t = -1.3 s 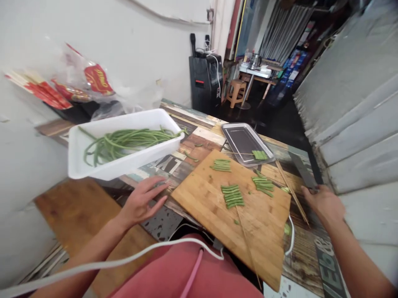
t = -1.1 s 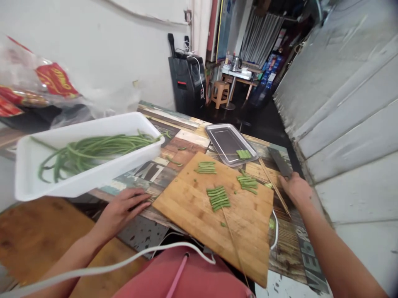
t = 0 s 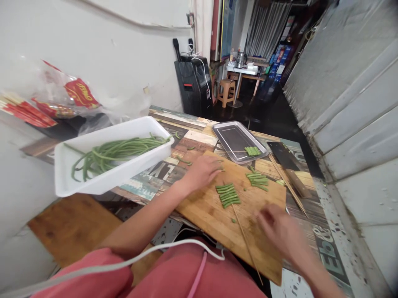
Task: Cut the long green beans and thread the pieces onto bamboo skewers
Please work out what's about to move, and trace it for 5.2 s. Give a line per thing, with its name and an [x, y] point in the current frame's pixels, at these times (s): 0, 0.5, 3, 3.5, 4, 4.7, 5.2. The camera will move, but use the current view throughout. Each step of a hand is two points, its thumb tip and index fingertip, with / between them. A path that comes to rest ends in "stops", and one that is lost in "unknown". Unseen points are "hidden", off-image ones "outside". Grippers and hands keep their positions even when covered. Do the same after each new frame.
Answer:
bamboo skewer loaded with bean pieces: [231, 204] [232, 203] [251, 148] stops
bamboo skewer: hidden hidden hidden hidden [284, 175] [257, 209] [238, 194]
left hand: [220, 170]/[223, 167] [225, 197]/[224, 187] unknown
right hand: [261, 207]/[265, 211] [250, 235]/[249, 242] unknown

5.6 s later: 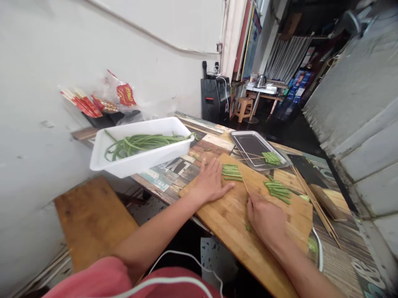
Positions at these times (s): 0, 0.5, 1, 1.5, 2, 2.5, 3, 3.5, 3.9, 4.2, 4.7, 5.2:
bamboo skewer: [251, 199] [251, 199] [257, 199] [267, 227] [266, 221] [254, 221] [255, 233] [255, 233] [255, 233] [255, 233] [256, 230] [253, 230]
left hand: [234, 183]/[222, 164] [234, 183]/[222, 163] [222, 179]/[224, 173] [233, 179]/[234, 181] [232, 180]/[233, 183] stops
right hand: [252, 200]/[251, 202] [252, 200]/[251, 199] [257, 197]/[255, 191] [271, 241]/[270, 232] [277, 225]/[275, 231] [257, 226]/[248, 210] [248, 211]/[241, 198] [248, 212]/[241, 198] [247, 211]/[241, 198] [247, 210]/[241, 197] [244, 203]/[240, 202] [241, 199]/[237, 198]

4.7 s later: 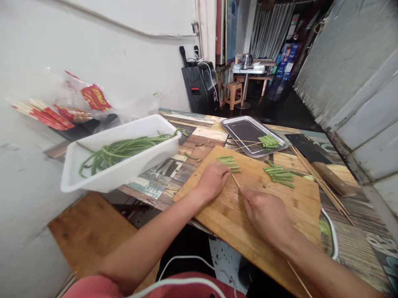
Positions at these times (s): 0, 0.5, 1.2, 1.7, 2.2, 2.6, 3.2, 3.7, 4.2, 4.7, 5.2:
bamboo skewer: [262, 223] [259, 223] [257, 224] [258, 223] [259, 223] [255, 219] [257, 222] [257, 221] stops
left hand: [229, 173]/[230, 177] [229, 172]/[230, 177] [226, 168]/[228, 173] stops
right hand: [246, 196]/[242, 194] [243, 192]/[238, 191] [243, 194]/[238, 190] [242, 193]/[238, 189] [242, 192]/[238, 191] [242, 190]/[239, 190] [242, 192]/[239, 192] [242, 192]/[238, 188] stops

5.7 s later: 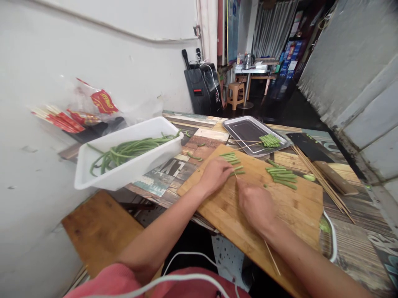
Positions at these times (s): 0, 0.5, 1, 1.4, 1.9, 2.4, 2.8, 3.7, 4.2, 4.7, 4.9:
left hand: [232, 167]/[234, 171] [228, 165]/[230, 168] [227, 165]/[230, 169] [228, 165]/[231, 167] [228, 165]/[230, 168] [228, 166]/[230, 171] [228, 165]/[231, 169] [227, 162]/[228, 165] stops

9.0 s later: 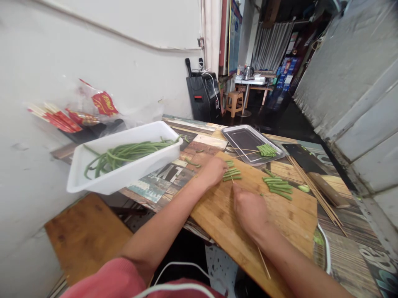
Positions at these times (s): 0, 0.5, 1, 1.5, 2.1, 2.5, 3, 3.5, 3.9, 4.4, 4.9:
bamboo skewer: [247, 219] [248, 222] [248, 221] [247, 219] [248, 218] [247, 212] [254, 223] [253, 227] [255, 222] [254, 232] [255, 228]
left hand: [227, 170]/[228, 173] [226, 170]/[227, 173] [226, 170]/[227, 174] [227, 170]/[228, 174] [225, 170]/[228, 173] [225, 170]/[227, 175] [225, 158]/[222, 154] [238, 168]/[235, 173] [250, 176]/[245, 183] [237, 170]/[237, 172] [241, 168]/[240, 171]
right hand: [239, 193]/[236, 188] [242, 198]/[237, 188] [241, 197]/[236, 188] [239, 194]/[236, 189] [239, 193]/[236, 190] [240, 192]/[236, 187] [245, 196]/[240, 186] [241, 192]/[237, 195] [246, 186]/[241, 190] [241, 194]/[236, 197] [245, 192]/[239, 195]

